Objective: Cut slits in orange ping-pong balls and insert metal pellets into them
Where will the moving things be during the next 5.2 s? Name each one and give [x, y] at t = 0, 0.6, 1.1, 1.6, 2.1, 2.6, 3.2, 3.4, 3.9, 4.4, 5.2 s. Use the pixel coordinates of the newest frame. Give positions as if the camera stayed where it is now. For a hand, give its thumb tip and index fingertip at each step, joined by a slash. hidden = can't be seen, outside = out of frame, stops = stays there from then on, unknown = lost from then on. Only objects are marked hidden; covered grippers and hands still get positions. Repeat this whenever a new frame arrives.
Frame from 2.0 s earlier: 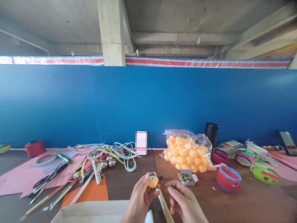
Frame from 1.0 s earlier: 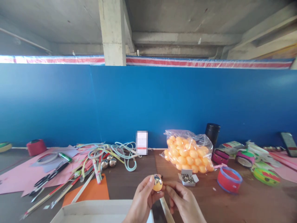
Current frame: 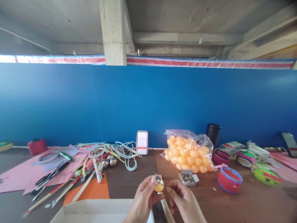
orange ping-pong ball studded with metal tacks: [158, 183] [159, 184] [160, 185] [160, 185] [160, 185] [160, 185] [161, 185] [161, 185] [162, 186] [157, 181] [151, 177]
small hammer with wooden handle: [166, 206] [166, 206] [166, 206] [166, 206] [166, 206] [166, 206] [166, 206] [166, 206] [166, 206] [166, 206] [165, 192]
left hand: [155, 178]/[161, 177] [156, 180]/[161, 176] [159, 181]/[162, 178] [159, 182]/[162, 178] [159, 183]/[162, 178] [160, 183]/[162, 178] [160, 183]/[163, 177] [160, 184]/[163, 176] [162, 184]/[164, 177] [155, 179]/[158, 173] [149, 175]/[150, 169]
right hand: [167, 186]/[168, 191] [168, 187]/[167, 192] [167, 187]/[167, 192] [169, 185]/[170, 193] [168, 186]/[169, 193] [168, 186]/[169, 193] [168, 186]/[169, 189] [168, 186]/[169, 189] [168, 185]/[170, 190] [168, 186]/[168, 190] [168, 203]/[168, 203]

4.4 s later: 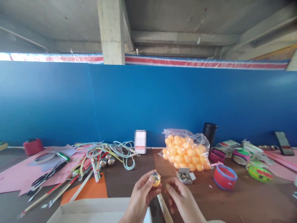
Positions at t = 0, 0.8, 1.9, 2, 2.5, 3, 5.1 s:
orange ping-pong ball studded with metal tacks: [155, 180] [149, 175] [141, 171] stops
small hammer with wooden handle: [162, 204] [162, 190] [158, 185] [159, 183] [158, 185] [160, 182] hidden
left hand: [153, 177]/[156, 172] [147, 174]/[148, 167] [140, 170]/[139, 166] [140, 171]/[139, 166] [141, 170]/[139, 165] [142, 170]/[141, 164] [144, 174]/[139, 168]
right hand: [165, 184]/[166, 188] [165, 200]/[165, 201] [163, 197]/[159, 184] [163, 197]/[159, 183] [162, 199]/[159, 185] [164, 195]/[160, 180] unknown

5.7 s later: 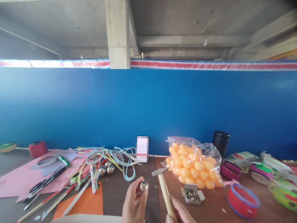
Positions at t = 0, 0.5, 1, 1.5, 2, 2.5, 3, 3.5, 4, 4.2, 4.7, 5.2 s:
small hammer with wooden handle: hidden hidden [165, 198] [158, 206] [161, 205] [163, 201] [159, 205] [161, 203] [161, 202] [161, 204] stops
left hand: [145, 191]/[142, 180] [144, 194]/[143, 178] [145, 192]/[143, 178] [143, 189]/[141, 177] [146, 190]/[144, 178] [145, 189]/[142, 177] [142, 186]/[141, 175] stops

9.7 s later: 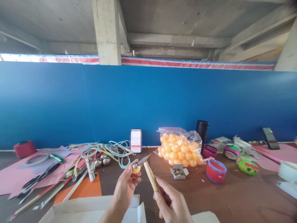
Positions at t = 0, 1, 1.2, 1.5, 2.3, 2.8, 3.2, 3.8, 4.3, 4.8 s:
small hammer with wooden handle: [152, 178] [155, 189] [155, 190] [155, 192] [156, 200] stops
right hand: [157, 191]/[154, 177] [157, 189]/[153, 191] [156, 189]/[153, 192] [156, 192]/[153, 194] [173, 174]/[169, 173] [177, 172]/[176, 171] [177, 170]/[177, 174] [176, 167]/[176, 170] [174, 169]/[174, 171] [177, 170]/[177, 173]

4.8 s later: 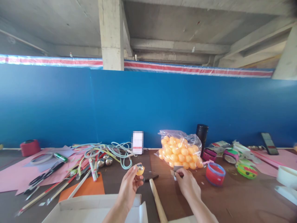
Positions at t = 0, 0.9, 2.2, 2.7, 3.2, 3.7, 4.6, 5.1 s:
orange ping-pong ball studded with metal tacks: [140, 170] [140, 170] [140, 170] [141, 170] [140, 170] [140, 170] [146, 173] [147, 173]
left hand: [137, 168]/[139, 164] [137, 168]/[140, 165] [137, 168]/[140, 166] [137, 168]/[140, 165] [138, 168]/[141, 166] [138, 167]/[140, 165] [143, 170]/[147, 166] [142, 171]/[148, 167]
right hand: [178, 172]/[177, 175] [177, 171]/[176, 176] [179, 173]/[178, 176] [179, 172]/[178, 175] [181, 173]/[178, 176] [177, 170]/[175, 172] [161, 179]/[161, 183] [161, 178]/[162, 181]

